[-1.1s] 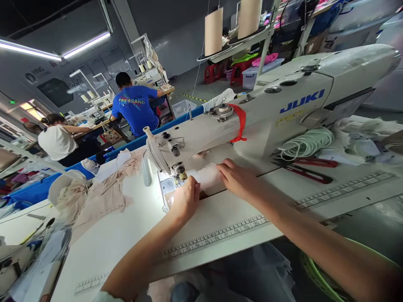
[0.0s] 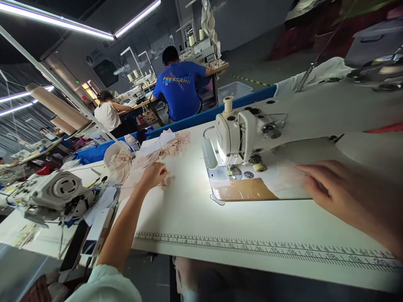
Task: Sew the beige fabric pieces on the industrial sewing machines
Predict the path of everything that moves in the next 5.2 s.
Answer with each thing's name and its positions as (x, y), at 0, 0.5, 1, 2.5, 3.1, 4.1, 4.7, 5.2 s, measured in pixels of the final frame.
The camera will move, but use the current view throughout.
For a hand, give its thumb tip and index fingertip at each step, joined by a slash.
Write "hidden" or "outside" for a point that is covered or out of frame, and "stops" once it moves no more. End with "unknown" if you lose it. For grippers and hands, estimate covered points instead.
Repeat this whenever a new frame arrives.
sheer mesh fabric piece: (290, 179) (232, 188) (234, 193) (237, 192) (239, 187) (241, 185) (219, 188) (212, 187)
beige fabric panel: (150, 177) (182, 185) (195, 196) (188, 199) (188, 193) (188, 191) (186, 213) (172, 220)
left hand: (165, 172)/(165, 175) (202, 183)/(200, 182) (223, 185)/(220, 187) (230, 197)/(234, 191) (230, 190)/(234, 187) (230, 187)/(233, 184) (205, 180)/(199, 189) (182, 187)/(180, 193)
right hand: (309, 177)/(298, 172) (236, 195)/(233, 193) (240, 196)/(237, 197) (247, 190)/(239, 188) (256, 184)/(247, 185) (254, 168)/(259, 179) (219, 196)/(229, 196) (218, 186)/(217, 188)

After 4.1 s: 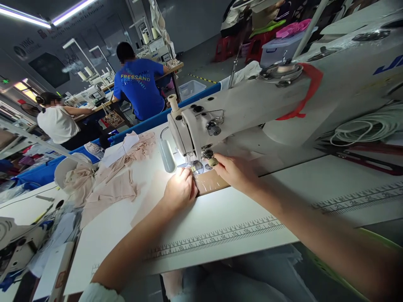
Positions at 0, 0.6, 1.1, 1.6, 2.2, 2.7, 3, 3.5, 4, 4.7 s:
sheer mesh fabric piece: (203, 177) (184, 185) (177, 188) (188, 191) (190, 189) (191, 194) (191, 190) (195, 188) stops
beige fabric panel: (154, 197) (152, 223) (138, 234) (136, 212) stops
beige fabric panel: (110, 192) (110, 192) (110, 192) (110, 192) (113, 191) (144, 220) (155, 206) (174, 206) (175, 205) (174, 201)
left hand: (194, 182)/(197, 178) (170, 181)/(165, 192) (147, 195)/(147, 202) (125, 197)/(132, 191) (125, 177)/(127, 179) (150, 201)/(151, 205) (164, 182)/(164, 188) (188, 179)/(188, 182) stops
right hand: (210, 160)/(215, 169) (185, 193)/(194, 190) (183, 184)/(182, 186) (201, 177)/(204, 182) (204, 177)/(204, 181) (214, 201)/(199, 198) (203, 195)/(196, 192) (207, 193)/(197, 191) (217, 188)/(205, 189) (213, 188)/(202, 187)

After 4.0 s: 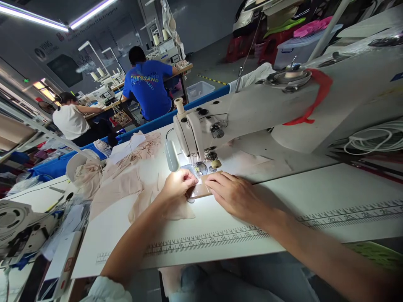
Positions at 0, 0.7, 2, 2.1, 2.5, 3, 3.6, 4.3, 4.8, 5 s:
sheer mesh fabric piece: (201, 188) (198, 187) (203, 182) (203, 182) (204, 182) (202, 181) (179, 191) (173, 277) hidden hidden
beige fabric panel: (141, 206) (141, 206) (141, 206) (141, 206) (141, 206) (141, 206) (144, 235) (127, 294) (167, 285) hidden
beige fabric panel: (178, 205) (176, 200) (171, 192) (171, 191) (171, 191) (170, 189) (170, 197) (214, 282) hidden hidden
left hand: (194, 181)/(192, 184) (194, 180)/(192, 182) (198, 188)/(200, 184) (197, 187)/(199, 183) (197, 187)/(200, 182) (198, 185)/(200, 179) (172, 176)/(171, 179) (150, 283)/(145, 289) outside/(181, 282) (236, 286)/(243, 279)
right hand: (220, 190)/(208, 190) (216, 190)/(205, 189) (222, 179)/(213, 182) (218, 176)/(212, 179) (213, 162)/(218, 172) (212, 161)/(222, 174) (177, 261)/(171, 210) (219, 263)/(223, 274) (248, 294)/(240, 296) (271, 180)/(264, 180)

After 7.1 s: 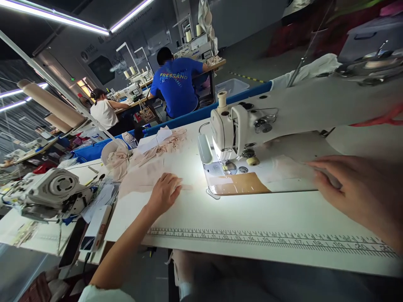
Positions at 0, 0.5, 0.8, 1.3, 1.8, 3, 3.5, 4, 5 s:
sheer mesh fabric piece: (293, 172) (226, 183) (229, 184) (234, 186) (232, 186) (234, 181) (236, 180) (234, 180) (214, 184)
beige fabric panel: (161, 189) (168, 183) (190, 194) (197, 190) (196, 190) (191, 183) (193, 183) (189, 182) (172, 221)
left hand: (180, 187)/(183, 183) (184, 176)/(182, 180) (220, 182)/(215, 183) (222, 180)/(220, 182) (220, 179)/(220, 181) (223, 184)/(227, 178) (223, 185)/(229, 180) (219, 178)/(224, 174) (179, 193)/(176, 198)
right hand: (315, 171)/(306, 167) (238, 190)/(231, 189) (239, 190)/(235, 192) (242, 189)/(235, 190) (242, 189)/(234, 187) (249, 179)/(241, 179) (246, 163)/(251, 172) (250, 165)/(257, 176) (225, 183)/(227, 192)

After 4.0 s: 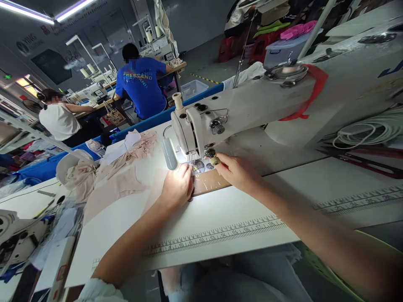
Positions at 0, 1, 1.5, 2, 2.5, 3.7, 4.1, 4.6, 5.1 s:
sheer mesh fabric piece: (201, 178) (184, 185) (191, 184) (191, 186) hidden (195, 184) (197, 184) (200, 178) (201, 179)
beige fabric panel: (157, 191) (138, 248) (135, 241) stops
beige fabric panel: (113, 189) (113, 189) (113, 189) (112, 189) (153, 209) (172, 200) (167, 198) (164, 190) (164, 190)
left hand: (189, 177)/(193, 172) (151, 203)/(150, 208) (137, 186)/(142, 186) (102, 178)/(105, 180) (165, 181)/(165, 188) (186, 178)/(185, 180) (192, 195)/(200, 186) (193, 185)/(198, 180) (195, 184)/(198, 182)
right hand: (213, 161)/(220, 170) (194, 183)/(197, 192) (208, 176)/(208, 181) (212, 184)/(200, 186) unknown

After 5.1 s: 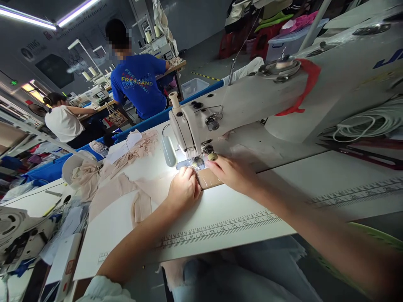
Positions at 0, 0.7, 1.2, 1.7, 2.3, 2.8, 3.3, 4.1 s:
sheer mesh fabric piece: (201, 176) (200, 175) (178, 181) outside hidden hidden hidden hidden
beige fabric panel: (141, 209) (141, 209) (146, 233) outside (163, 272) hidden hidden hidden
beige fabric panel: (165, 188) (163, 186) (165, 195) outside hidden hidden hidden hidden
sheer mesh fabric piece: hidden hidden hidden (243, 160) (243, 160) (242, 152) (237, 156) (237, 158)
left hand: (195, 181)/(198, 179) (194, 178)/(197, 175) (169, 172)/(168, 173) (116, 291)/(110, 299) (169, 274)/(172, 258) (239, 175)/(241, 169) (219, 171)/(219, 173) (224, 174)/(221, 172)
right hand: (210, 162)/(210, 168) (208, 157)/(215, 167) (175, 245)/(168, 201) outside (243, 270)/(239, 275) (258, 146)/(253, 150) (253, 148)/(251, 152) (252, 148)/(251, 152)

